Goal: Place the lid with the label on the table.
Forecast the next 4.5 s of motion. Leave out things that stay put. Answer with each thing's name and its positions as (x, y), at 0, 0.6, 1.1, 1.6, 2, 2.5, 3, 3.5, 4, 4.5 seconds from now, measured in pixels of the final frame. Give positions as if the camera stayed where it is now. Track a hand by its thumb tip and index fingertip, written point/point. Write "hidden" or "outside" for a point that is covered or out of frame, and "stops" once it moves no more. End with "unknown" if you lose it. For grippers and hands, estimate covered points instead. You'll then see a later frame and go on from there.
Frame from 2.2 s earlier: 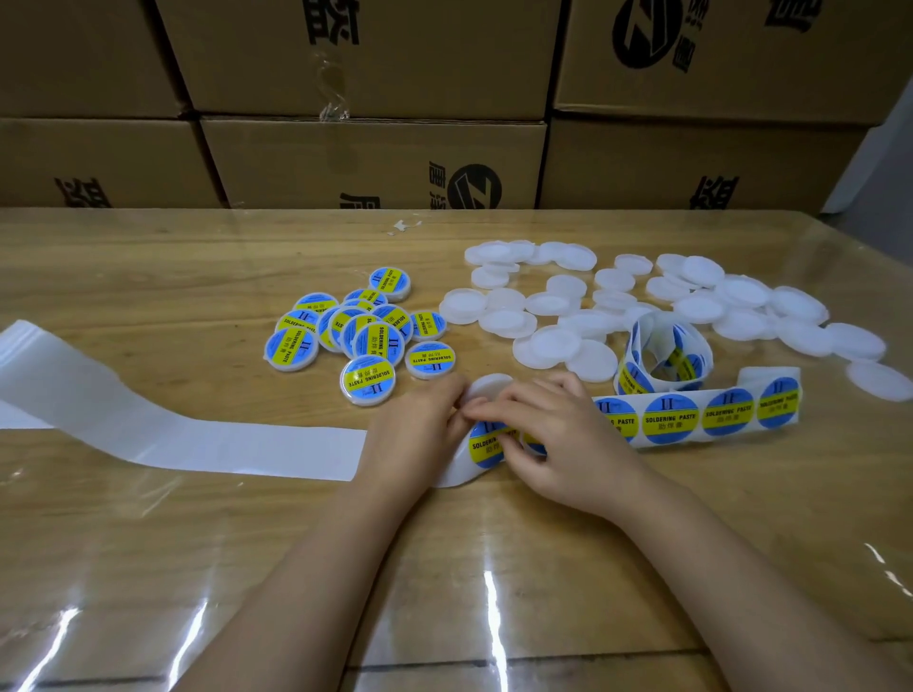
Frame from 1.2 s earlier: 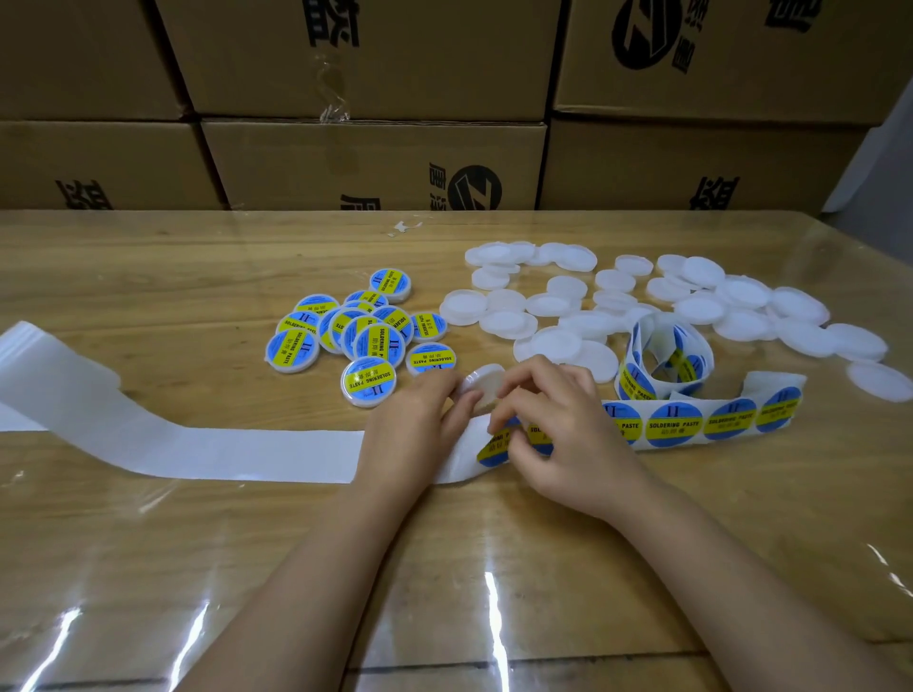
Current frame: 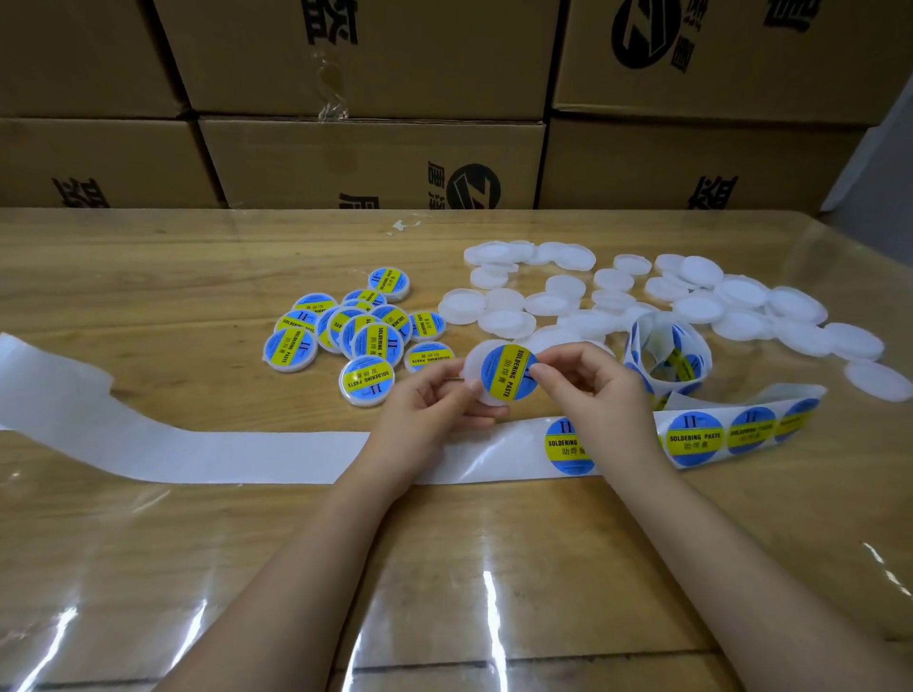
white round lid: (492, 371) (500, 381) (510, 386) (499, 376) (486, 363) (498, 375) (496, 388) (470, 368) (498, 403) (464, 368)
round blue and yellow label: (509, 372) (505, 381) (512, 386) (500, 376) (486, 363) (499, 372) (496, 388) (470, 368) (498, 403) (464, 368)
left hand: (475, 380)/(493, 366) (485, 390)/(498, 378) (498, 399)/(512, 381) (484, 382)/(494, 387) (455, 362)/(481, 375) (465, 365)/(486, 390) (467, 364)/(498, 382) (439, 347)/(471, 352) (470, 369)/(499, 389) (429, 344)/(464, 350)
right hand: (529, 365)/(534, 363) (524, 372)/(527, 370) (525, 375)/(532, 375) (530, 369)/(548, 347) (531, 366)/(518, 358) (501, 393)/(477, 366) (504, 383)/(479, 351) (526, 380)/(490, 367) (527, 375)/(493, 357) (530, 379)/(495, 364)

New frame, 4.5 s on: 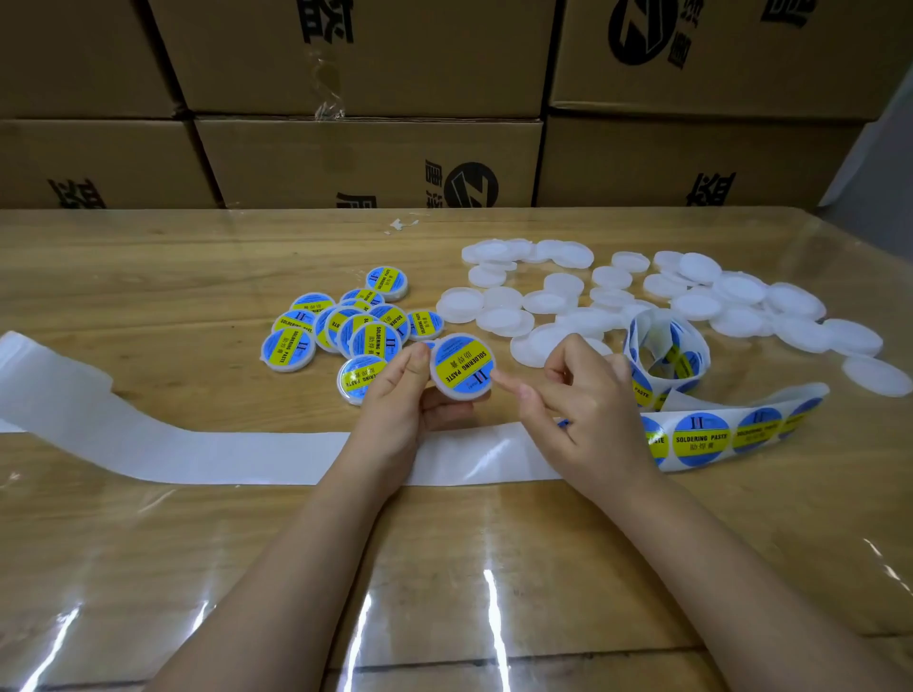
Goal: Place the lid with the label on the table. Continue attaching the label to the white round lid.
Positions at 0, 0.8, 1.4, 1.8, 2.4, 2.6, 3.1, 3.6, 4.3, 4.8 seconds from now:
white round lid: (462, 367) (491, 392) (469, 371) (503, 397) (409, 379) (416, 386) (409, 388) stops
white round lid: (552, 338) (552, 338) (552, 338) (552, 338) (552, 338) (553, 348) (512, 379) (484, 389) (460, 363) (463, 364)
strip of round labels: (479, 454) (479, 454) (479, 454) (479, 454) (479, 454) (479, 454) (479, 454) (479, 454) (471, 443) (453, 444)
round blue and yellow label: (462, 367) (491, 392) (469, 371) (503, 397) (409, 379) (408, 380) (406, 383) stops
round blue and yellow label: (567, 448) (567, 448) (567, 448) (567, 448) (567, 448) (567, 448) (567, 448) (567, 448) (525, 440) (509, 437)
lid with blue and yellow label: (362, 378) (362, 378) (362, 378) (362, 378) (350, 373) (322, 384) stops
left hand: (427, 343)/(462, 349) (468, 357)/(498, 378) (436, 346)/(473, 350) (496, 395)/(493, 381) (409, 366)/(384, 333) (423, 382)/(422, 362) (473, 394)/(469, 355) (467, 383)/(474, 390) (464, 368)/(447, 401) (456, 387)/(430, 397)
right hand: (528, 377)/(492, 362) (513, 379)/(484, 353) (537, 369)/(503, 359) (516, 378)/(505, 352) (538, 385)/(539, 349) (536, 384)/(539, 363) (528, 387)/(521, 392) (560, 365)/(546, 350) (504, 412)/(482, 400) (515, 419)/(501, 416)

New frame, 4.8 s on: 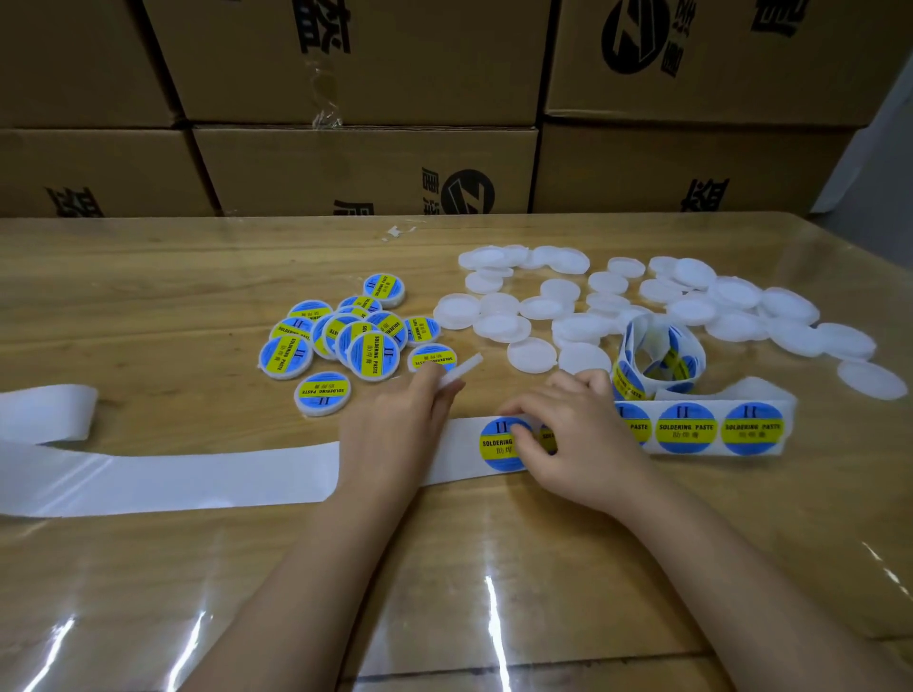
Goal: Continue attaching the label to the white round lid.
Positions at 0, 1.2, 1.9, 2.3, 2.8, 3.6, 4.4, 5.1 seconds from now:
white round lid: (459, 371) (483, 395) (462, 359) (485, 374) (493, 381) (502, 397) (491, 394) (494, 397)
strip of round labels: (449, 451) (450, 481) (468, 481) stops
round blue and yellow label: (506, 444) (490, 469) (521, 364) (509, 378) (503, 385) (507, 398) (492, 394) (495, 396)
left hand: (453, 394)/(427, 404) (476, 408)/(452, 422) (458, 381)/(459, 401) (490, 401)/(499, 407) (496, 409)/(506, 406) (500, 420)/(495, 424) (470, 380)/(495, 394) (475, 390)/(493, 385)
right hand: (512, 425)/(498, 423) (477, 447)/(475, 448) (545, 358)/(546, 349) (531, 368)/(530, 364) (523, 374)/(524, 371) (516, 385)/(527, 381) (511, 390)/(497, 364) (514, 374)/(513, 384)

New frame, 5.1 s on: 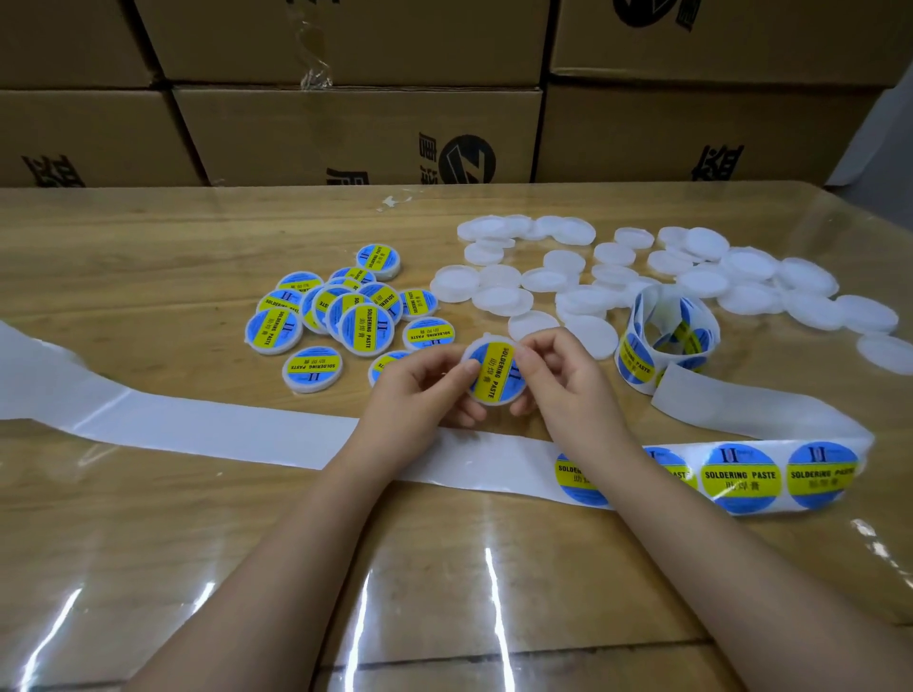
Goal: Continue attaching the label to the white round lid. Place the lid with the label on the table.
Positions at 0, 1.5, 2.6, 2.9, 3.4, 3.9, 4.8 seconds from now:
white round lid: (494, 371) (489, 380) (478, 372) (464, 350) (430, 345) (419, 338) (419, 338)
white round lid: (591, 337) (591, 337) (591, 337) (591, 337) (581, 336) (538, 361) (474, 364)
round blue and yellow label: (495, 371) (489, 380) (478, 372) (464, 350) (430, 343) (419, 337) (419, 337)
left hand: (473, 364)/(493, 359) (476, 365)/(489, 372) (476, 359)/(467, 378) (454, 358)/(461, 333) (416, 362)/(419, 335) (443, 374)/(434, 349) (469, 362)/(462, 333)
right hand: (516, 347)/(514, 358) (494, 358)/(518, 379) (494, 371)/(483, 370) (532, 347)/(515, 339) (547, 370)/(550, 336) (537, 377)/(537, 346) (495, 390)/(491, 312)

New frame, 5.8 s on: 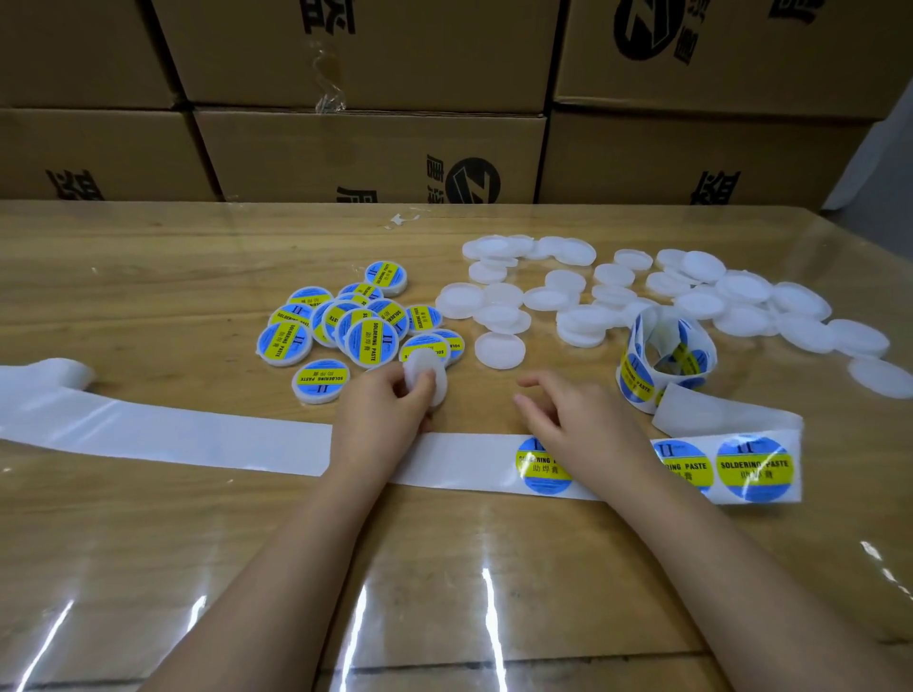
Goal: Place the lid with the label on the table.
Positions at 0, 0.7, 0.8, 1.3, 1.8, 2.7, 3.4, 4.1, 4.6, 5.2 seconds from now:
white round lid: (425, 378) (464, 374) (452, 374) (472, 380) (477, 390) (428, 390) (474, 359) (495, 359) (499, 368) (501, 374)
round blue and yellow label: (545, 465) (502, 460) (486, 456) (469, 454) (471, 456) (506, 374) (519, 356) (510, 361) (503, 370) (506, 376)
left hand: (428, 370)/(425, 398) (471, 379)/(443, 402) (458, 376)/(426, 395) (479, 388)/(461, 410) (473, 405)/(453, 419) (430, 387)/(409, 410) (467, 370)/(471, 379) (483, 376)/(504, 369) (487, 383)/(505, 374) (491, 386)/(507, 380)
right hand: (515, 389)/(512, 373) (489, 412)/(487, 392) (497, 424)/(477, 390) (490, 431)/(455, 414) (474, 433)/(459, 430) (528, 370)/(525, 363) (540, 358)/(536, 351) (530, 353)/(527, 353) (524, 358)/(522, 358) (521, 362)/(523, 364)

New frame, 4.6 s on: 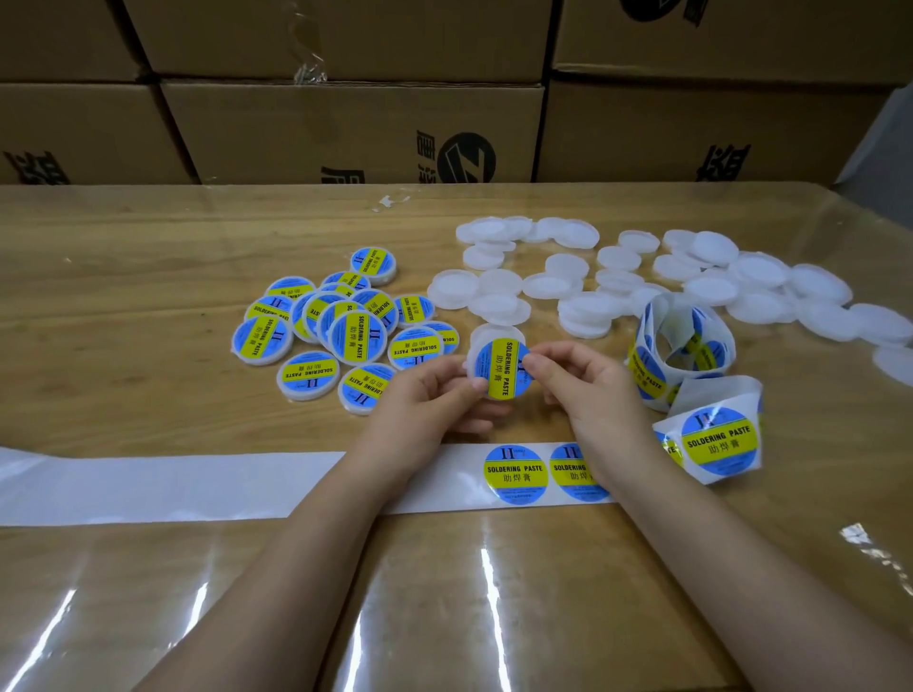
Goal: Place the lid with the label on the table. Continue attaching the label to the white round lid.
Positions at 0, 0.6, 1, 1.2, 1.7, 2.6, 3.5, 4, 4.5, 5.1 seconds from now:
white round lid: (498, 368) (500, 375) (503, 379) (499, 380) (498, 371) (490, 368) (480, 404) (456, 359) (421, 351) (419, 351)
white round lid: (496, 340) (496, 340) (496, 340) (496, 340) (496, 340) (496, 340) (496, 340) (496, 340) (494, 383) (493, 374)
round blue and yellow label: (502, 368) (504, 374) (504, 379) (501, 380) (498, 371) (490, 367) (480, 404) (456, 359) (421, 350) (419, 350)
left hand: (484, 383)/(503, 373) (489, 386)/(506, 379) (492, 389)/(508, 378) (490, 385)/(505, 378) (479, 368)/(498, 377) (498, 383)/(482, 334) (473, 357)/(489, 376) (449, 348)/(453, 323) (416, 366)/(392, 311) (490, 365)/(498, 339)
right hand: (524, 354)/(523, 354) (521, 359)/(524, 361) (514, 364)/(528, 367) (510, 365)/(546, 340) (487, 395)/(493, 341) (502, 369)/(503, 369) (489, 382)/(489, 404) (503, 376)/(498, 343) (501, 394)/(496, 363) (520, 350)/(508, 351)

